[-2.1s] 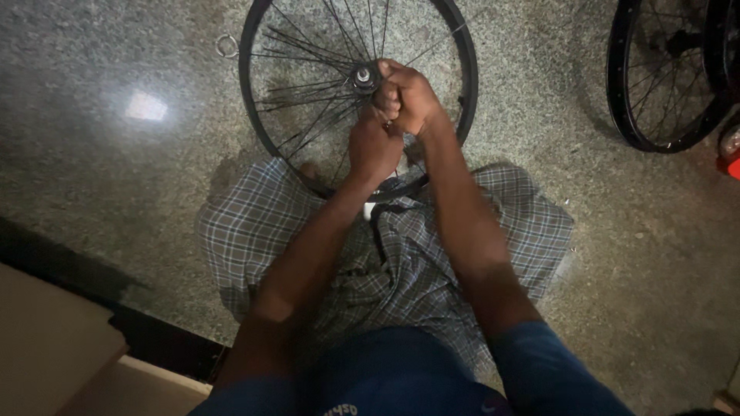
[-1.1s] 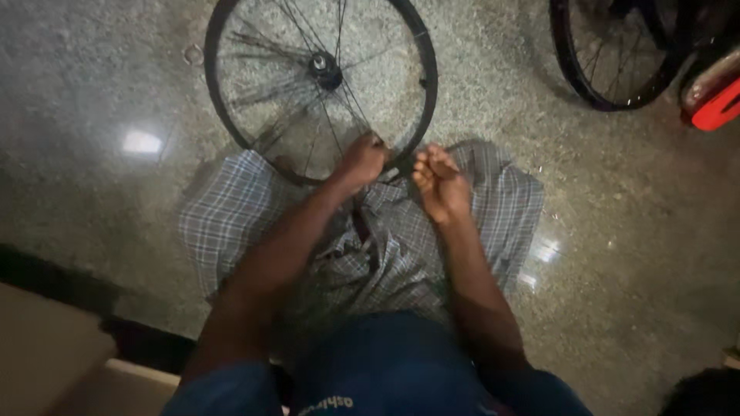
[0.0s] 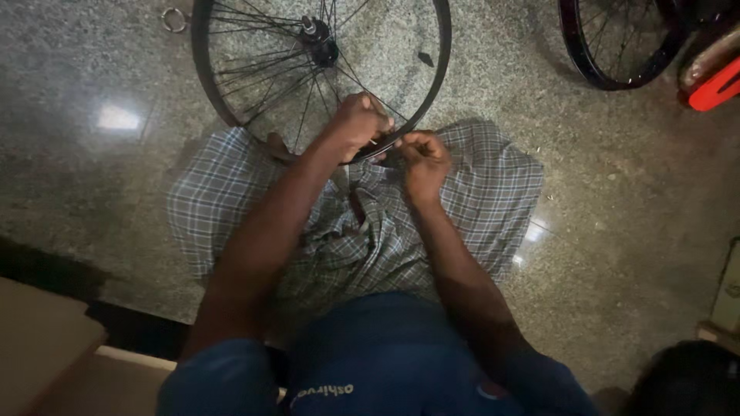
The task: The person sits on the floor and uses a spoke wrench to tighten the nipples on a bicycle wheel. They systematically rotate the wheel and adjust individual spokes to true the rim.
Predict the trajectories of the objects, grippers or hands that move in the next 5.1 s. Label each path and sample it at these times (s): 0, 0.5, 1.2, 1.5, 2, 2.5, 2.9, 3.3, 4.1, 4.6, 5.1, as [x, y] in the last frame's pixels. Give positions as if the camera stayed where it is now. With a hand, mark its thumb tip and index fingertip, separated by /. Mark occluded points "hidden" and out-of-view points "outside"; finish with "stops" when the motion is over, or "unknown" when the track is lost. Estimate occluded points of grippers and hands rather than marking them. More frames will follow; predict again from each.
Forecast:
black spoked bicycle wheel without tire: [321, 47] [313, 48] [312, 50] [313, 51] [313, 52] [325, 55] [328, 51] [327, 50] [329, 53] [337, 69] [337, 60]
left hand: [392, 118]/[383, 116] [389, 115]/[382, 110] [386, 114]/[379, 109] [384, 109]/[372, 105] [392, 123]/[382, 121] [400, 129]/[396, 132] [404, 134]/[394, 139] [403, 122]/[393, 130] [398, 132]/[391, 138] [393, 153]/[387, 153] [388, 115]/[387, 122]
right hand: [403, 143]/[406, 139] [398, 141]/[403, 139] [398, 139]/[398, 135] [393, 138]/[396, 133] [393, 140]/[399, 135] [402, 146]/[407, 142] [401, 145]/[408, 140] [402, 146]/[410, 139] [399, 152]/[405, 142] [448, 120]/[446, 117] [409, 143]/[421, 147]

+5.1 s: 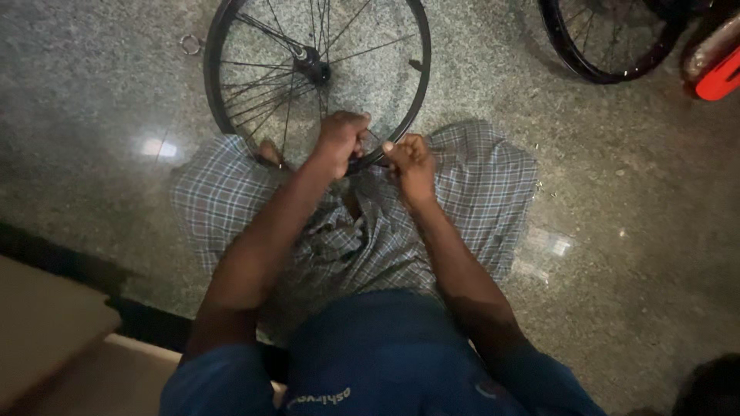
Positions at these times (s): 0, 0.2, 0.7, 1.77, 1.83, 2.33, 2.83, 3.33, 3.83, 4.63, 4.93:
black spoked bicycle wheel without tire: [317, 67] [308, 67] [304, 60] [306, 64] [307, 65] [328, 75] [307, 56] [304, 59] [300, 58] [300, 61] [301, 64]
left hand: [369, 118]/[369, 126] [364, 139]/[365, 145] [366, 126]/[363, 126] [372, 123]/[367, 120] [373, 124]/[368, 122] [384, 155]/[379, 164] [386, 131]/[377, 134] [374, 122]/[365, 116] [366, 113]/[359, 110] [368, 119]/[363, 117] [368, 124]/[366, 125]
right hand: [387, 143]/[399, 147] [390, 144]/[398, 144] [428, 136]/[424, 124] [405, 145]/[409, 141] [406, 143]/[409, 139] [369, 18]/[363, 27] unknown

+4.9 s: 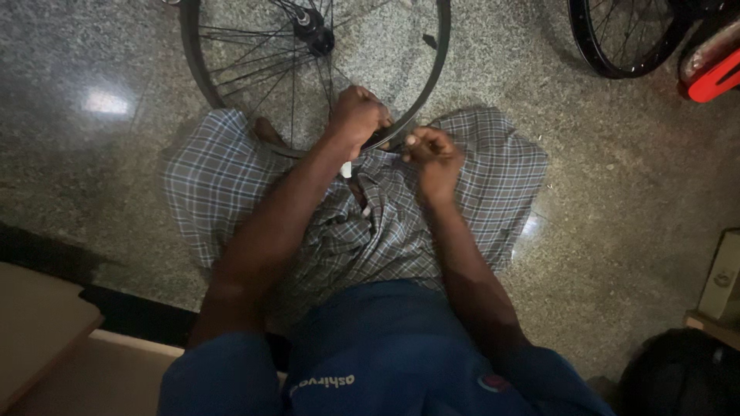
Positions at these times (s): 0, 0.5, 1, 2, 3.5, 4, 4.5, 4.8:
left hand: [387, 111]/[385, 112] [388, 115]/[381, 110] [388, 115]/[382, 114] [381, 116]/[380, 115] [378, 116]/[375, 108] [364, 112]/[361, 99] [388, 126]/[387, 129] [390, 122]/[381, 131]
right hand: [413, 138]/[416, 130] [402, 139]/[404, 134] [401, 139]/[404, 136] [396, 140]/[397, 137] [397, 142]/[398, 140] [397, 138]/[405, 136] [393, 137]/[398, 135] [390, 141]/[397, 139]

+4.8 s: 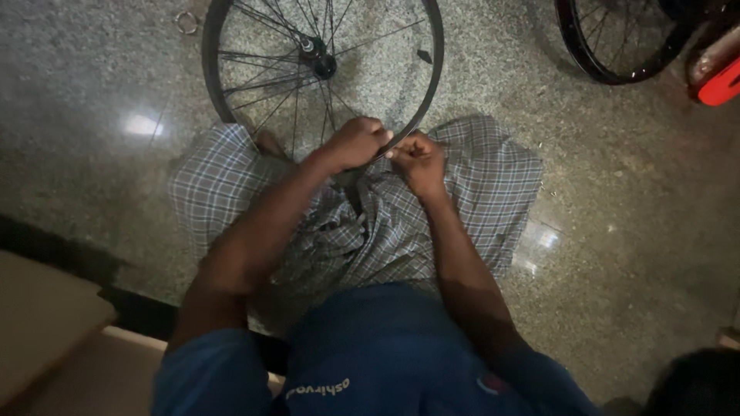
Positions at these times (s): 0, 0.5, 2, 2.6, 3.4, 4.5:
black spoked bicycle wheel without tire: [323, 61] [322, 60] [345, 57] [378, 72] [384, 85] [370, 63]
left hand: [389, 134]/[381, 142] [393, 132]/[385, 138] [400, 144]/[386, 151] [393, 157]/[388, 153] [397, 127]/[387, 125] [389, 121]/[380, 119]
right hand: [390, 151]/[397, 150] [394, 149]/[399, 144] [405, 163]/[405, 164] [428, 97]/[433, 84] [406, 154]/[407, 154] [408, 49]/[414, 45]

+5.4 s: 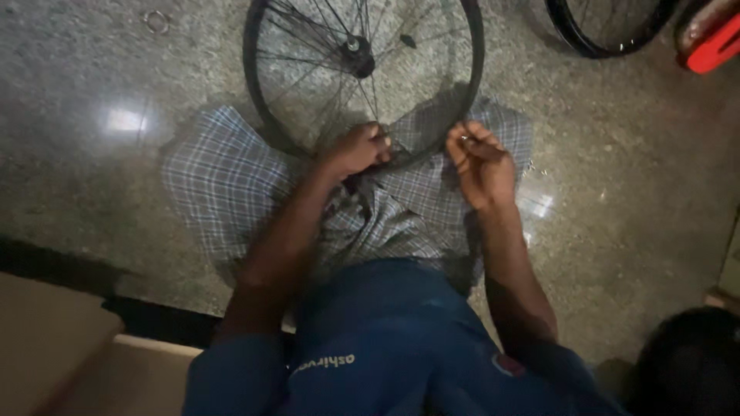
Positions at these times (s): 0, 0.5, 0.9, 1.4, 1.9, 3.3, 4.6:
black spoked bicycle wheel without tire: [362, 58] [389, 91] [396, 81] [389, 75] [336, 34] stops
left hand: [388, 138]/[387, 145] [445, 150]/[441, 149] [442, 148]/[441, 150] [437, 147]/[434, 146] [405, 89]/[397, 89] [417, 95]/[407, 94] [400, 101]/[391, 99]
right hand: [469, 145]/[467, 132] [490, 164]/[487, 156] [477, 182]/[475, 175] [449, 176]/[447, 167] [416, 112]/[418, 110] [422, 119]/[434, 113] [407, 120]/[415, 113]

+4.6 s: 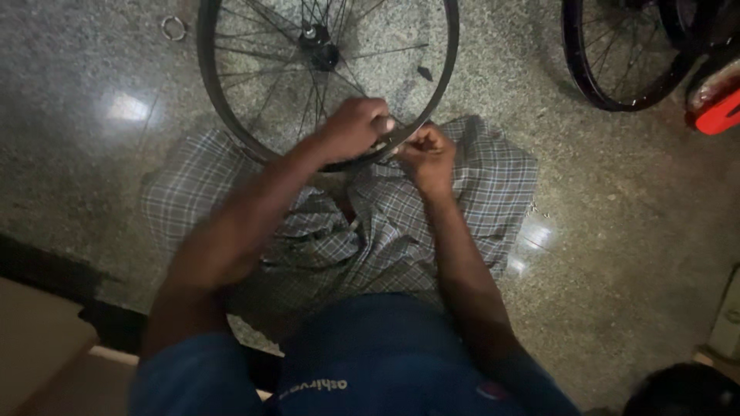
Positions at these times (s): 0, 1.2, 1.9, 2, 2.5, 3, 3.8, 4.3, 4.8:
black spoked bicycle wheel without tire: [326, 52] [325, 56] [326, 52] [325, 53] [333, 56] [331, 49] [341, 56] [355, 50] [362, 46]
left hand: [391, 125]/[383, 123] [402, 131]/[395, 137] [394, 131]/[392, 135] [397, 132]/[390, 136] [364, 156]/[359, 159] [380, 130]/[380, 133] [385, 138]/[378, 129] [386, 156]/[382, 152] outside
right hand: [398, 144]/[406, 138] [400, 147]/[408, 139] [399, 148]/[407, 138] [399, 149]/[406, 139] [432, 95]/[432, 94] [427, 94]/[427, 96] [370, 116]/[371, 105] [364, 109]/[364, 99] [367, 113]/[365, 101]

